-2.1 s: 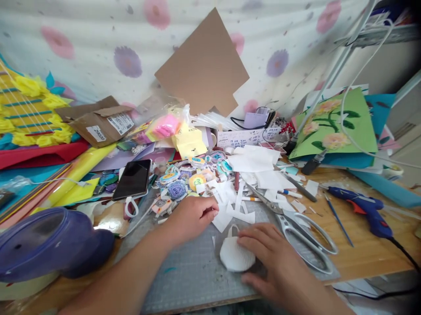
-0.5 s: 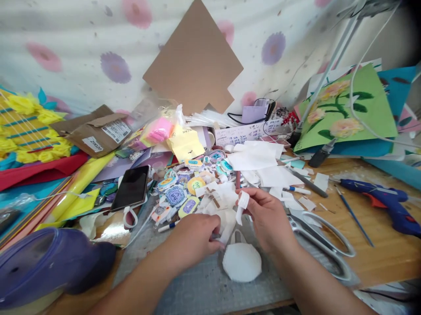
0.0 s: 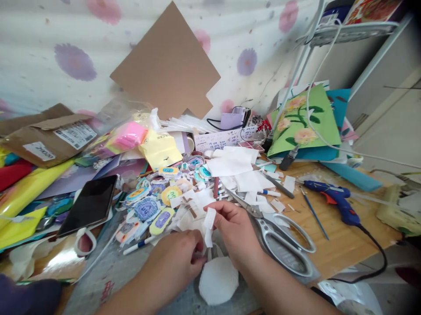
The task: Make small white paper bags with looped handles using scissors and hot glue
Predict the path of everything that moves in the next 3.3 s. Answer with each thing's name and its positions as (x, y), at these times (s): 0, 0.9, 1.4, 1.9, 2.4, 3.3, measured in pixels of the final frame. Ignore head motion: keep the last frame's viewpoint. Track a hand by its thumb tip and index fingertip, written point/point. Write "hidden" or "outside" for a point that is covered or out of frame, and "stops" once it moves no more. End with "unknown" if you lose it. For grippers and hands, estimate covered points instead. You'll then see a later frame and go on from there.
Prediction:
small white paper strip: (209, 225) (217, 217) (204, 231) (203, 229) (201, 233) (200, 224)
left hand: (199, 255)/(198, 255) (189, 231)/(192, 234) (204, 234)/(199, 234) (205, 229)/(199, 238) (204, 233)/(193, 239) (205, 229)/(197, 236)
right hand: (207, 214)/(205, 212) (216, 208)/(212, 204) (204, 224)/(200, 221) (203, 218)/(203, 218) (203, 221)/(202, 217) (206, 216)/(207, 208)

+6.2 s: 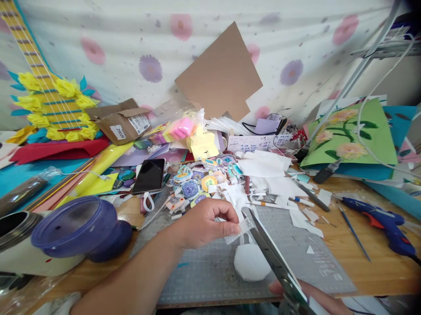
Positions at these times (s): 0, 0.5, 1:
small white paper strip: (239, 229) (233, 209) (236, 212)
left hand: (242, 230)/(235, 232) (234, 202)/(230, 211) (238, 208)/(233, 218)

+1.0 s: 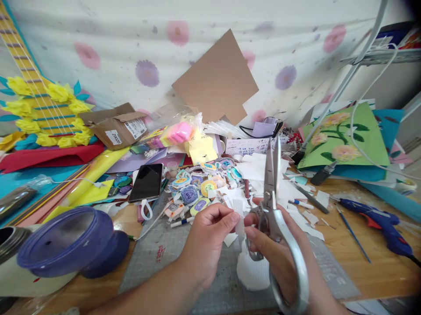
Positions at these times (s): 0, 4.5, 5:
small white paper strip: (239, 219) (319, 251) (356, 243)
left hand: (240, 214)/(235, 225) (316, 236)/(312, 251) (355, 234)/(348, 243)

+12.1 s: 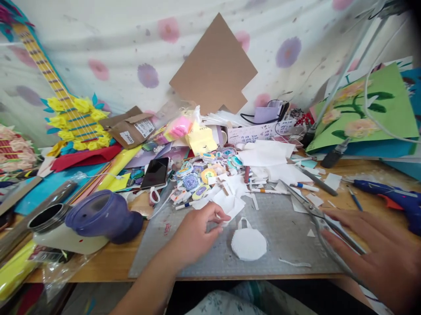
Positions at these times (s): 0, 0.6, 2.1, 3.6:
small white paper strip: (224, 220) (233, 241) (253, 251) (290, 228)
large silver scissors: (320, 219) (328, 224) stops
left hand: (221, 229)/(225, 220) (233, 244)/(234, 238) (254, 250)/(253, 261) (251, 252)/(246, 235)
right hand: (323, 231)/(320, 215) (240, 237)/(231, 231) (259, 254)/(261, 253) (293, 227)/(297, 222)

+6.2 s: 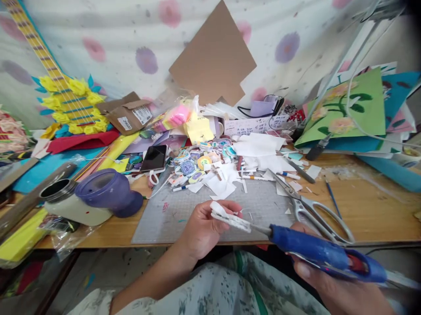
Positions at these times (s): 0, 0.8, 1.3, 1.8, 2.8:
small white paper bag with looped handle: (230, 220) (226, 224) (226, 223) (225, 217) (227, 210)
small white paper strip: (218, 208) (216, 213) (217, 212) (221, 204) (227, 200)
blue hot glue gun: (324, 255) (314, 262) (319, 264) hidden hidden
left hand: (232, 227)/(231, 216) (229, 231)/(229, 220) (228, 230)/(229, 219) (227, 223)/(227, 213) (228, 213)/(226, 212)
right hand: (296, 260)/(292, 251) (285, 261)/(284, 265) (287, 256)/(299, 275) unknown

